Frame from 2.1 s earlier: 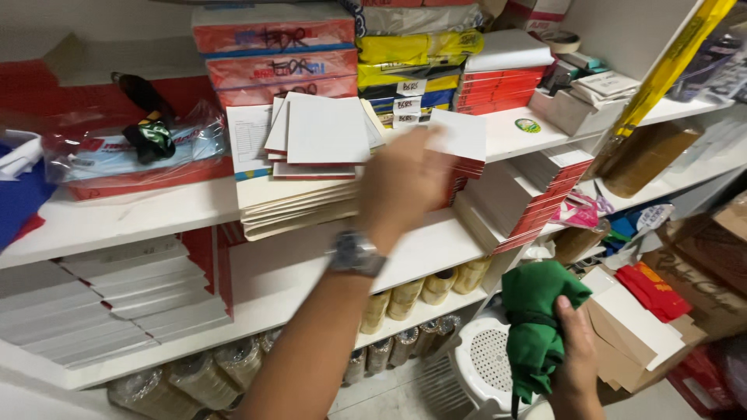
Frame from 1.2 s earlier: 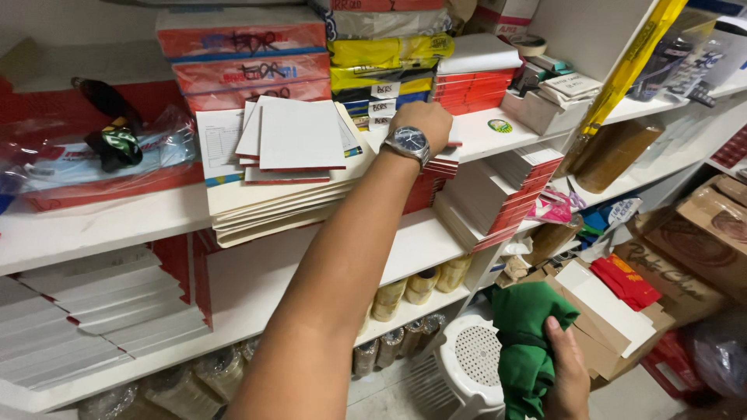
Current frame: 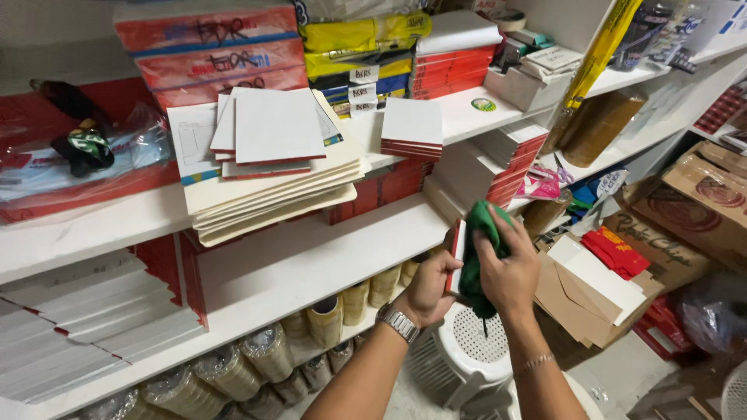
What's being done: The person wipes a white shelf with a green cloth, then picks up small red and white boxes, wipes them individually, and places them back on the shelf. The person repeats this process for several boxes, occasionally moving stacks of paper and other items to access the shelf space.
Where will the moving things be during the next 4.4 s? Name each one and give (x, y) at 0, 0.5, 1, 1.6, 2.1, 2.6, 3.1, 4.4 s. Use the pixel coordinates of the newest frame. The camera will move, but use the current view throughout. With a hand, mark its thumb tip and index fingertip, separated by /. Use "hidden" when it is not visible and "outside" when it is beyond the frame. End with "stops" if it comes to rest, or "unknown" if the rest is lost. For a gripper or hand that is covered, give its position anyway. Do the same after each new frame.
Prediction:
green cloth: (483, 254) (477, 241) (461, 235) (511, 285) (489, 302) (491, 295) (504, 116) (462, 96)
small white pad with red edge: (458, 254) (452, 241) (463, 234) (475, 226) (461, 223) (460, 213) (263, 98) (247, 97)
stack of white pads with red edges: (271, 129) (271, 129) (271, 129) (271, 129) (271, 129) (271, 129) (271, 129) (255, 128)
left hand: (461, 274)/(475, 260) (465, 231)/(462, 202) (431, 206)/(460, 192) (443, 220)/(448, 210) (438, 227)/(424, 228) (417, 206)/(400, 172) (299, 132)/(221, 80) (252, 184)/(253, 181)
right hand: (479, 241)/(491, 214) (471, 242)/(476, 207) (450, 239)/(452, 206) (523, 243)/(511, 252) (504, 263)/(476, 248) (498, 253)/(497, 230) (504, 117)/(532, 94) (267, 195)/(238, 103)

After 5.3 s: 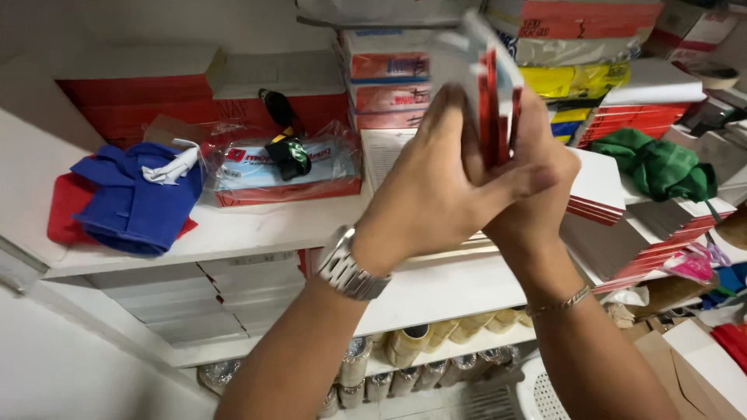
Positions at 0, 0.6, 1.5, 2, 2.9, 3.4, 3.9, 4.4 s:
stack of white pads with red edges: (488, 99) (450, 128) (439, 133) (133, 49) (89, 50) (107, 55) (65, 48) (74, 69)
left hand: (557, 183)/(506, 118) (435, 156)/(411, 87) (417, 169)/(403, 134) (150, 100)/(126, 82) (90, 271)/(54, 221) (150, 145)/(103, 102) (151, 115)/(87, 81) (160, 128)/(92, 96)
right hand: (476, 136)/(498, 107) (486, 157)/(531, 66) (466, 163)/(460, 128) (185, 36)/(198, 47) (92, 41)/(130, 44) (100, 50)/(161, 46) outside/(142, 9) (80, 35)/(125, 52)

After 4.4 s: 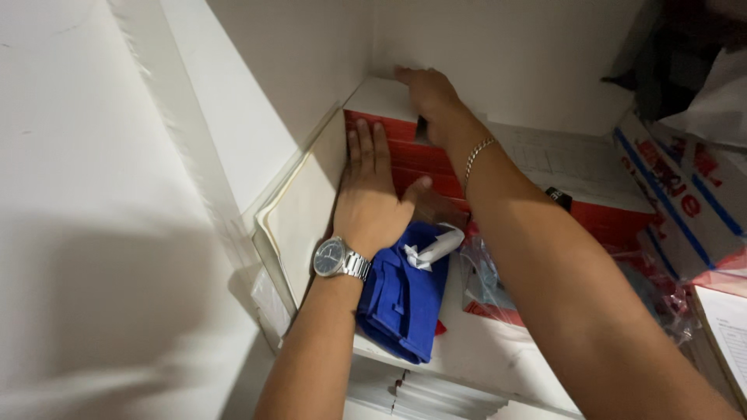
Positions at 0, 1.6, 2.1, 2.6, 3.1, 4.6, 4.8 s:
left hand: (428, 183)/(376, 130) (374, 277)/(369, 274) outside outside outside outside outside
right hand: (392, 68)/(406, 84) outside outside outside outside outside outside

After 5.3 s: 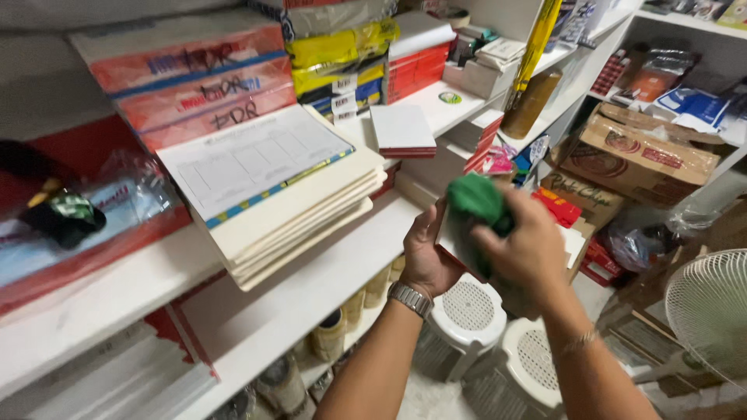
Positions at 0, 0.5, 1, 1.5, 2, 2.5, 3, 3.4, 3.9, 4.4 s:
green cloth: (479, 208) (485, 249) (526, 250) (526, 236) (501, 247) (480, 293) (525, 308) (550, 320) (536, 302) (518, 280)
small white pad with red edge: (458, 239) (464, 273) (465, 234) (497, 261) (417, 245) (260, 151) (239, 164) stops
small white pad with red edge: (403, 127) (403, 127) (403, 127) (403, 127) (403, 127) (403, 127) (403, 127) (403, 127) (468, 89) (513, 279)
left hand: (436, 216)/(455, 196) (473, 219)/(481, 214) (437, 228)/(437, 220) (510, 294)/(496, 258) (400, 270)/(385, 223) (256, 175)/(219, 129) (437, 120)/(439, 121) (414, 125)/(417, 122) (447, 96)/(470, 80) (508, 270)/(508, 245)
right hand: (474, 239)/(490, 195) (483, 260)/(496, 223) (523, 266)/(557, 232) (496, 300)/(496, 272) (502, 248)/(475, 235) (482, 289)/(471, 282) (530, 299)/(524, 288) (566, 305)/(560, 298) (552, 289)/(529, 289) (520, 280)/(531, 265)

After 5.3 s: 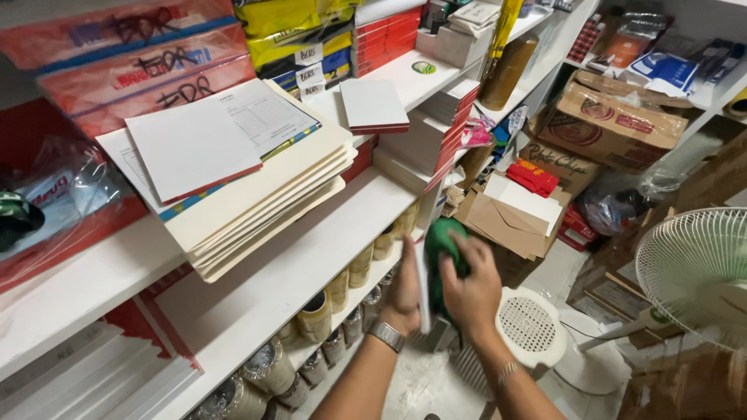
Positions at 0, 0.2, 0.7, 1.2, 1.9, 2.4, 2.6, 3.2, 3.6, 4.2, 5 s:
green cloth: (445, 257) (415, 273) (420, 267) (470, 252) (469, 204) (457, 240) (461, 275) (470, 212) (436, 217) (455, 233) (504, 252)
small white pad with red edge: (421, 280) (405, 246) (410, 236) (439, 232) (443, 225) (442, 251) (417, 252) (410, 250) (174, 130) (183, 140) (188, 144)
left hand: (409, 231)/(458, 233) (369, 231)/(428, 234) (385, 226)/(433, 224) (440, 209)/(388, 188) (429, 197)/(463, 184) (440, 224)/(453, 221) (402, 237)/(405, 246) (385, 254)/(395, 236) (171, 120)/(152, 94) (207, 199)/(144, 140) (379, 102)/(382, 101)
right hand: (446, 265)/(452, 241) (417, 292)/(418, 259) (417, 285)/(422, 253) (469, 235)/(471, 222) (469, 205)/(483, 177) (454, 235)/(461, 217) (452, 328)/(470, 246) (469, 243)/(447, 193) (453, 230)/(425, 198) (468, 244)/(445, 222) (518, 263)/(496, 243)

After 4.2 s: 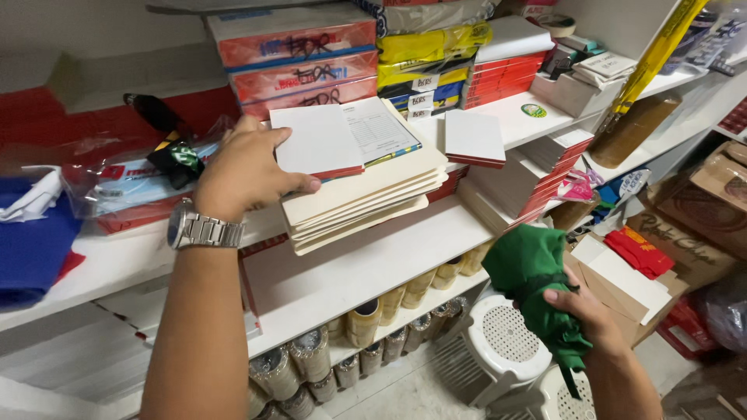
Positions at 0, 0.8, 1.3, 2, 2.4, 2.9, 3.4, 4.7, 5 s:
green cloth: (537, 286) (590, 322) (591, 317) (589, 160) (552, 217) (541, 251) (558, 244) (553, 291) (569, 249)
small white pad with red edge: (474, 135) (474, 135) (497, 126) (557, 174) (549, 194) (541, 217) (536, 224) (547, 241) (555, 208)
left hand: (321, 193)/(288, 136) (488, 139)/(490, 137) (495, 121)/(493, 126) (571, 133)/(604, 138) (525, 184)/(562, 180) (511, 217)/(534, 204) (517, 214)/(539, 193) (535, 219)/(542, 195) (561, 236)/(564, 201)
right hand: (550, 301)/(528, 271) (603, 340)/(582, 310) (606, 336)/(583, 298) (572, 168)/(607, 127) (540, 224)/(560, 196) (529, 280)/(545, 239) (549, 274)/(563, 239) (547, 280)/(567, 260) (559, 248)/(584, 219)

